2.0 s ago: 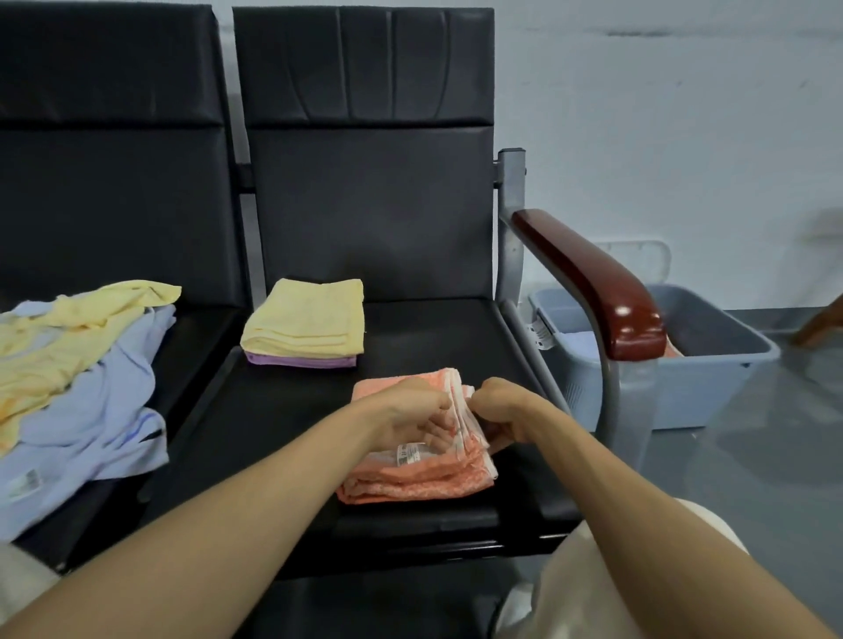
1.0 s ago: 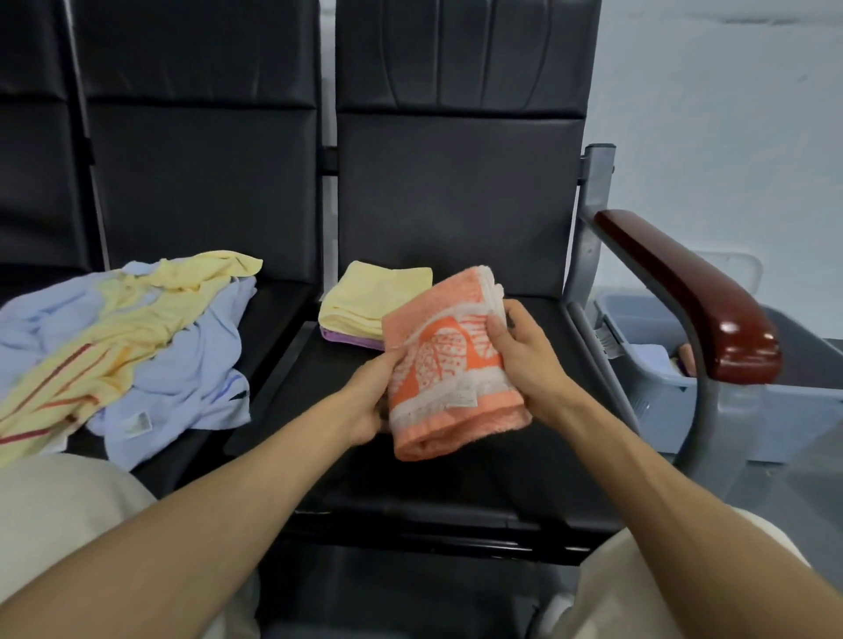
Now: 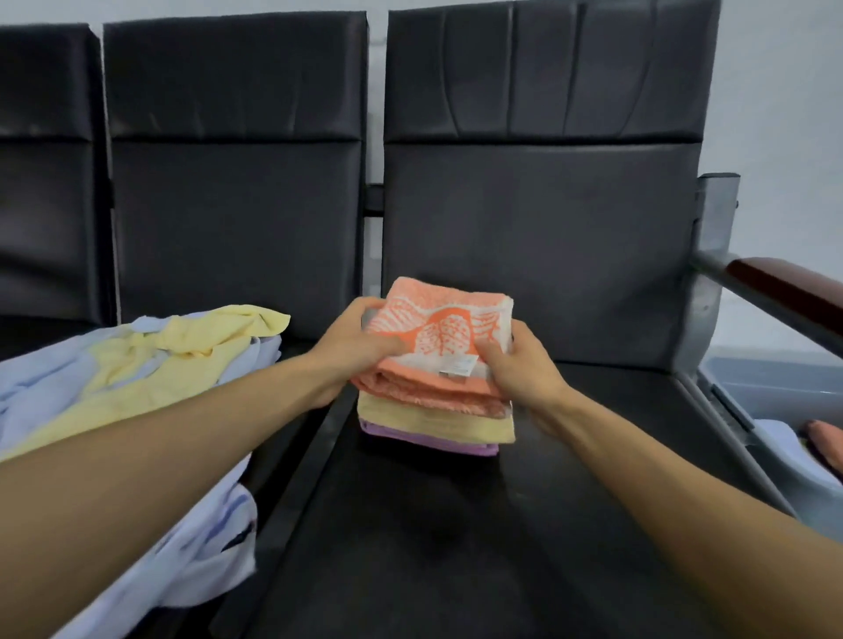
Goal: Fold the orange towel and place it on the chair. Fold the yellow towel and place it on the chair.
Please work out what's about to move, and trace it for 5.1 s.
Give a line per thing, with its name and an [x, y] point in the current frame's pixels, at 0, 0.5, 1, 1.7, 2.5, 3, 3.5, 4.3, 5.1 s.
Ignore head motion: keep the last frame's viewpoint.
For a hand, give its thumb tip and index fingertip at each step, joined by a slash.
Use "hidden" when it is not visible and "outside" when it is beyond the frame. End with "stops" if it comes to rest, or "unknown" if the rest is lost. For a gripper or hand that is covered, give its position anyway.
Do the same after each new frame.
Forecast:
orange patterned towel: [439, 343] [444, 356] [456, 353] stops
yellow towel with red and orange stripes: [158, 375] [158, 375] [158, 375] [145, 419] [216, 492] [218, 512] [222, 494] [231, 483] [256, 481]
left hand: [412, 343]/[395, 303] [403, 341]/[403, 325] [165, 428]/[187, 409] [56, 407]/[78, 416] [100, 455]/[122, 452] [129, 468]/[150, 432] [144, 434]/[152, 430] [167, 415]/[197, 419] [185, 424]/[166, 454]
right hand: [479, 336]/[464, 334] [487, 363]/[489, 352] [331, 372]/[322, 365] [203, 421]/[193, 428] [172, 448]/[150, 440] [157, 456]/[191, 442] [204, 413]/[178, 423] [250, 373]/[229, 373] [288, 378]/[270, 382]

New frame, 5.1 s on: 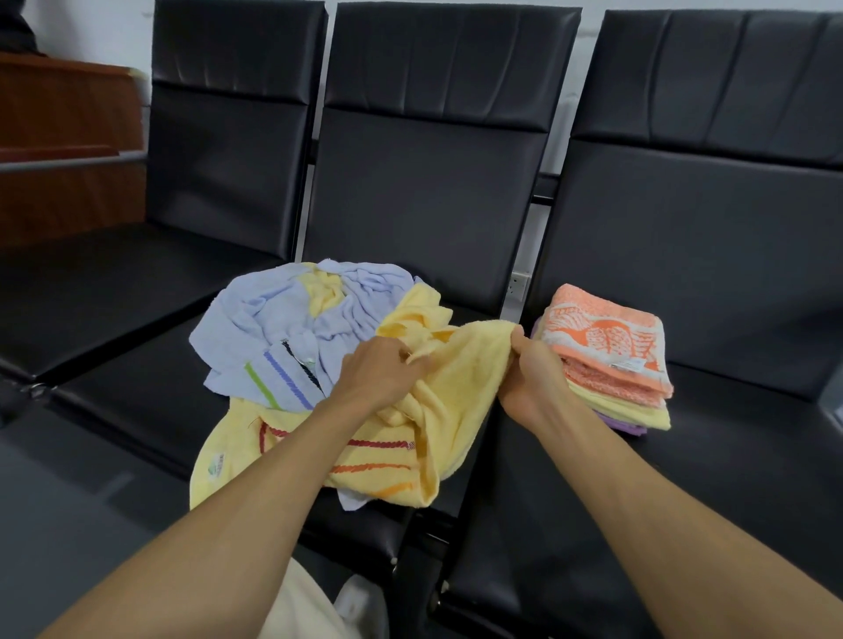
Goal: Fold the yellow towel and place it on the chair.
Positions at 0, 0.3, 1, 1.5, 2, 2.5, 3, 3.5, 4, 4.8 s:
yellow towel with red and orange stripes: [428, 408] [429, 399] [615, 259] outside outside outside outside outside outside [705, 552]
left hand: [429, 352]/[408, 370] [405, 333]/[394, 359] outside outside outside outside [734, 96]/[724, 83] [740, 53]/[736, 35] outside [571, 429]/[577, 430]
right hand: [506, 333]/[490, 334] [511, 315]/[482, 321] outside unknown

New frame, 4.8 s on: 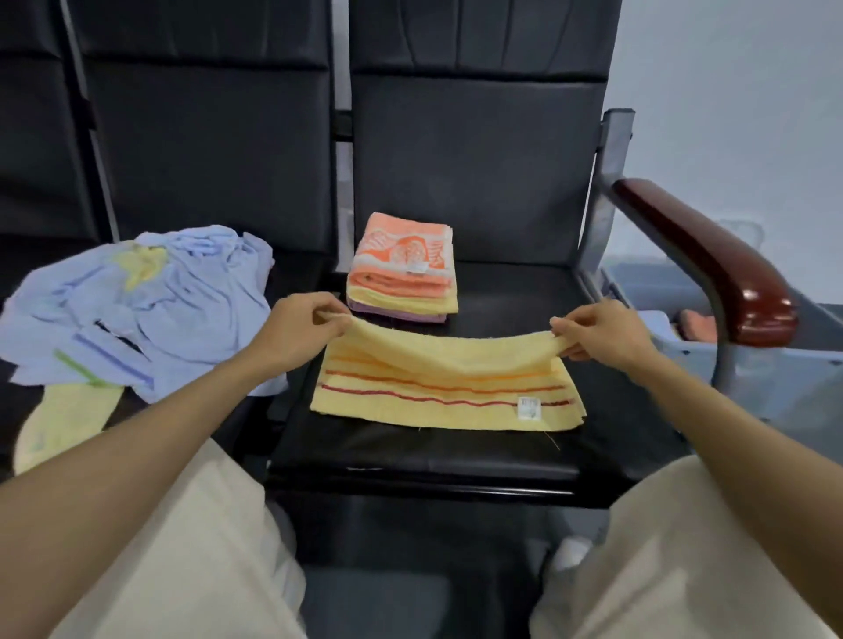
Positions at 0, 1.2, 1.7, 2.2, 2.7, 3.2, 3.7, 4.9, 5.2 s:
yellow towel with red and orange stripes: [448, 379] [444, 383] [463, 387] [490, 383] [514, 399] [497, 384] [493, 345] [406, 246] [399, 246]
left hand: [347, 322]/[350, 322] [345, 384]/[323, 371] [374, 364]/[359, 359] [465, 307]/[456, 316] [542, 369]/[553, 376] [450, 340]/[470, 338] [459, 326]/[463, 342] [374, 238]/[372, 214] [357, 252]/[353, 226]
right hand: [552, 322]/[554, 335] [535, 394]/[563, 371] [539, 399]/[561, 382] [559, 367]/[555, 370] [561, 364]/[553, 371] [523, 368]/[552, 351] [521, 287]/[508, 307] [430, 243]/[430, 240] [431, 237]/[441, 227]

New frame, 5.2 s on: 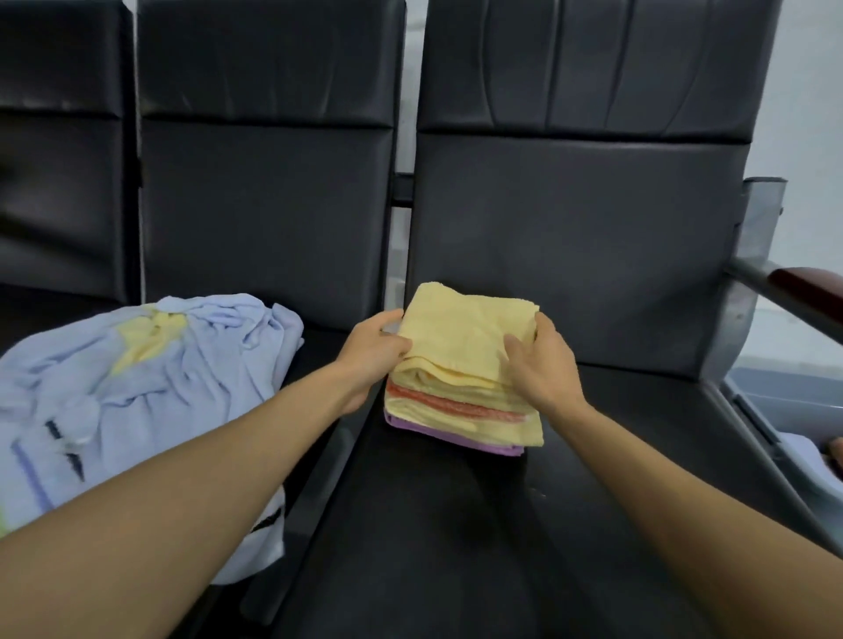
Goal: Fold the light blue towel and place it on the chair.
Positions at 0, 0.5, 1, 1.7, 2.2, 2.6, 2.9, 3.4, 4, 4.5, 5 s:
plain light blue towel: [217, 369] [217, 369] [229, 442] [243, 522] [254, 483] [240, 490] [255, 477] [384, 225] [589, 322] [556, 318] [568, 422]
left hand: [406, 348]/[404, 311] [175, 442]/[189, 407] [170, 423]/[168, 433] [196, 454]/[212, 473] [184, 439]/[170, 409] [132, 442]/[123, 438] [99, 327]/[127, 341] outside unknown
right hand: [510, 335]/[522, 320] [291, 393]/[308, 382] [268, 422]/[277, 408] [272, 422]/[259, 417] [237, 377]/[237, 397] [278, 450]/[298, 439] [294, 334]/[314, 338] outside unknown

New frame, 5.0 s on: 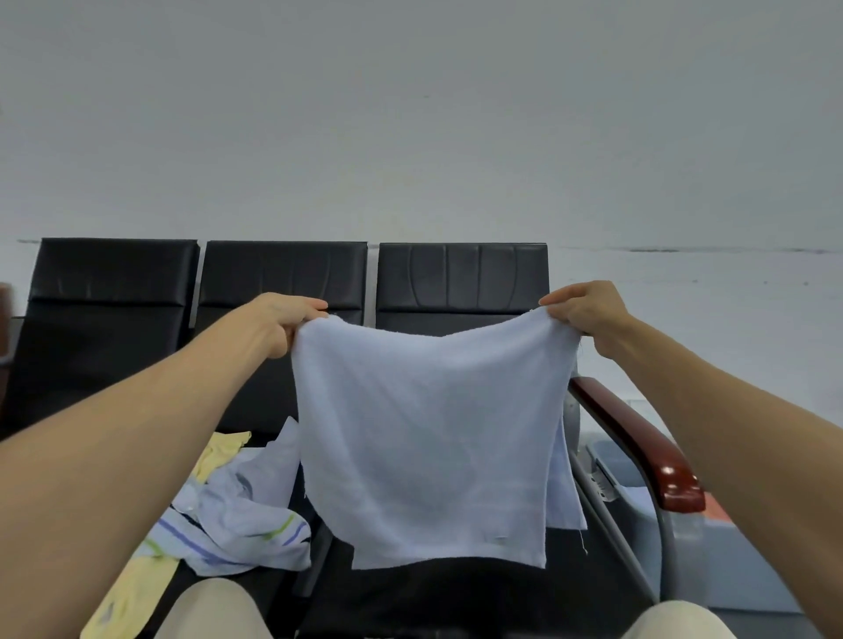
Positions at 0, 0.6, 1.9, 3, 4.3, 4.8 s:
plain light blue towel: [435, 445] [428, 420] [450, 458] [449, 542] [451, 557] [490, 552]
left hand: [328, 325]/[331, 312] [316, 308]/[320, 312] [327, 320]/[327, 321] [364, 531]/[364, 536] [362, 536]/[360, 542] [464, 484]/[465, 489]
right hand: [550, 312]/[542, 303] [539, 329]/[544, 337] [567, 317]/[566, 323] [553, 525]/[551, 523] [538, 554]/[548, 550] [537, 528]/[541, 528]

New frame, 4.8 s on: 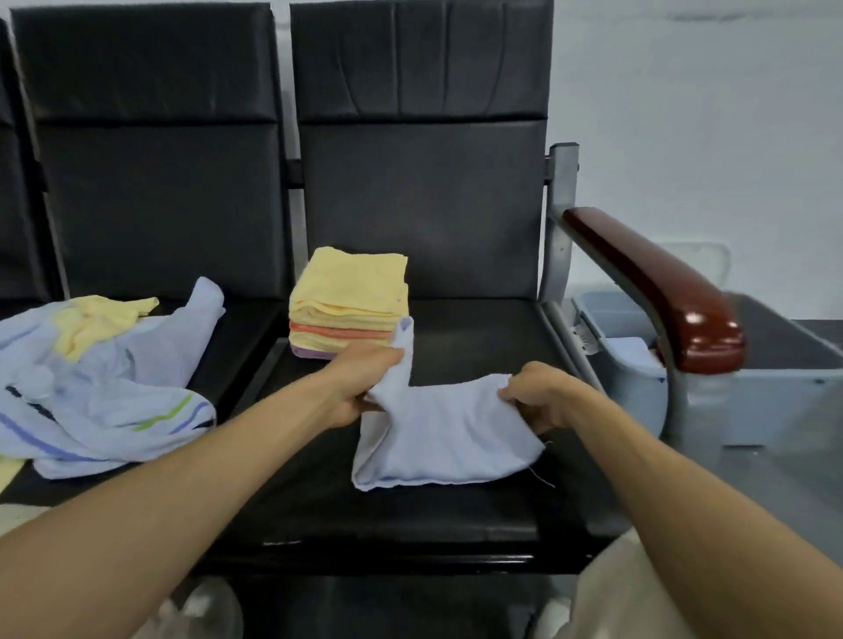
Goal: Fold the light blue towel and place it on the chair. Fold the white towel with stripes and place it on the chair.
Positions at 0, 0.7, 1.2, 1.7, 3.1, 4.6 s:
plain light blue towel: [441, 428] [471, 431] [451, 423] [449, 362] [476, 318] [349, 323]
bluish-white towel with green, blue and black stripes: [99, 415] [99, 415] [99, 415] [99, 415] [99, 415] [107, 398]
left hand: [405, 350]/[409, 356] [426, 385]/[448, 381] [395, 416]/[413, 413] [424, 375]/[437, 395] [456, 334]/[445, 316] [89, 347]/[109, 344]
right hand: [504, 397]/[510, 395] [509, 372]/[519, 409] [481, 396]/[498, 388] [464, 310]/[458, 319] [514, 322]/[527, 314] [161, 352]/[170, 377]

